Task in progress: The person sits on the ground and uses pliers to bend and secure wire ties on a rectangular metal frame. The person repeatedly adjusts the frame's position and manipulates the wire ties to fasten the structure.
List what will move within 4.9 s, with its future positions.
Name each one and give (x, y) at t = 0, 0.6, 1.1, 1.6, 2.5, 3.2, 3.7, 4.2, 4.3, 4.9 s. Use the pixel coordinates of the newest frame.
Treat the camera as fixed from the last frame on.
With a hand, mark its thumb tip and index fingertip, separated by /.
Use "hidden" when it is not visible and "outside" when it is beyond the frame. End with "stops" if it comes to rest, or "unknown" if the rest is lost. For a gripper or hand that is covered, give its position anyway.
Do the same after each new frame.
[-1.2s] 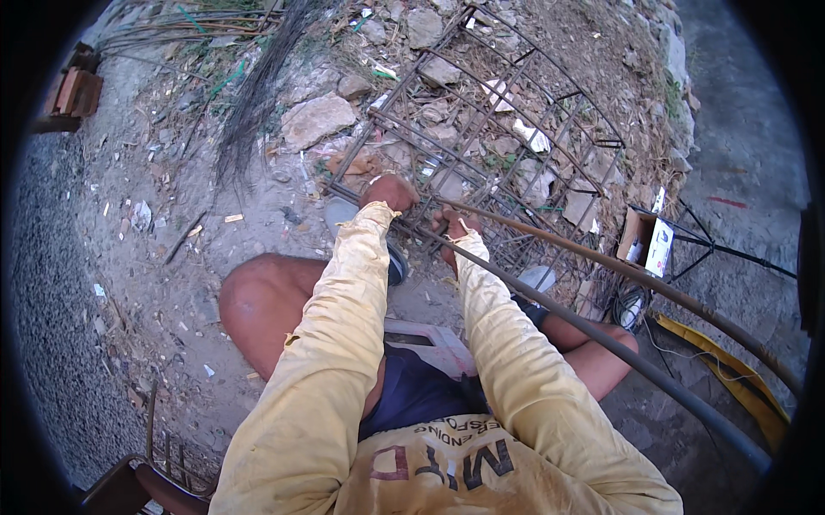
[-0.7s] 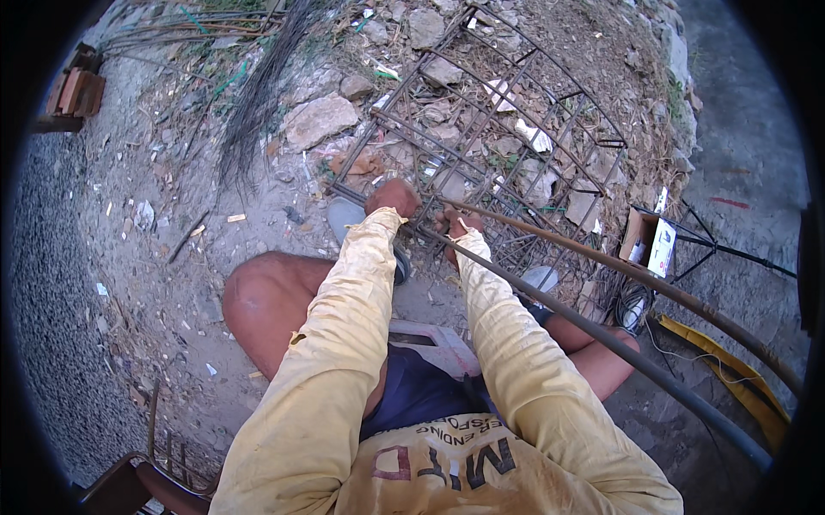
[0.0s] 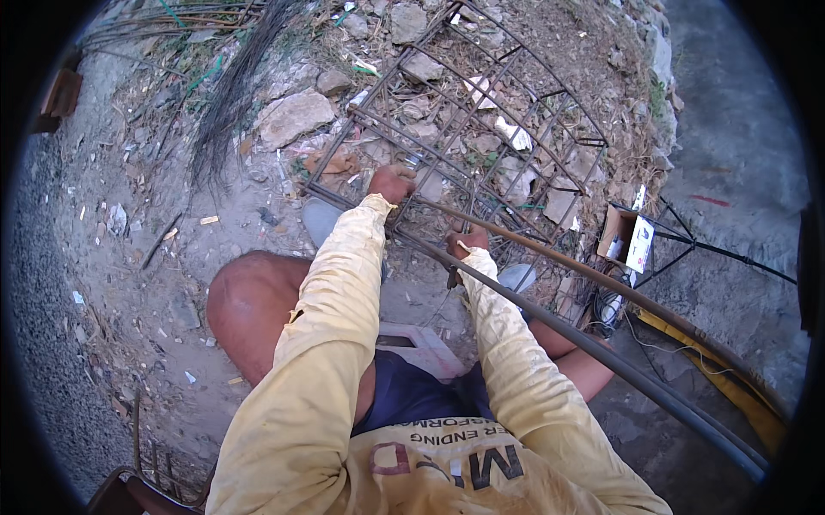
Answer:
metal pliers: (460, 257) (468, 302) (462, 264) (454, 192) (443, 200) (445, 209) (442, 221) (444, 224) (442, 221) (443, 204)
long rusty brown rebar rod: (606, 281) (612, 262) (612, 263) (604, 276) (603, 262) (608, 268) (602, 272) (603, 268) (602, 274) (600, 283)
long dark grey rebar rod: (586, 344) (591, 319) (589, 319) (583, 337) (588, 330) (588, 338) (586, 335) stops
left hand: (412, 188)/(408, 176) (422, 169)/(420, 185) (418, 165)/(424, 184) (407, 166)/(406, 171) (416, 197)/(410, 196) (431, 196)/(427, 194) (424, 211)/(432, 204) (422, 212)/(437, 189) (419, 208)/(426, 182) (409, 208)/(399, 196)
right hand: (449, 236)/(455, 231) (463, 283)/(467, 279) (461, 241)/(466, 241) (435, 201)/(442, 194) (424, 195)/(427, 190) (424, 194)/(425, 194) (429, 196)/(428, 192) (429, 197)/(426, 200) (430, 194)/(429, 198) (419, 206)/(428, 194)

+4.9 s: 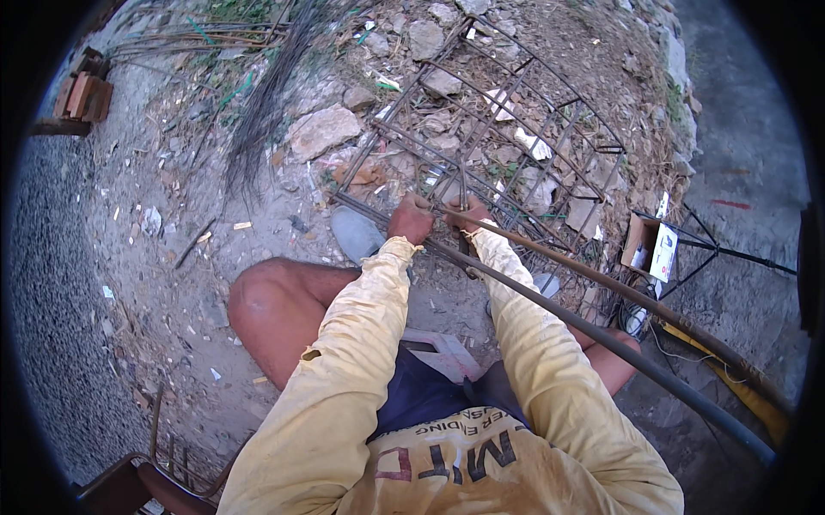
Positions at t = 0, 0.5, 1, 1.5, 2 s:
metal pliers: (464, 212) (459, 209) (453, 215) (457, 227) (457, 235)
long dark grey rebar rod: (603, 337) (598, 348) (593, 353) stops
left hand: (431, 216)/(421, 206) (433, 217)/(428, 203) (432, 220)/(433, 200) (433, 212)/(439, 205) (420, 209)/(429, 204)

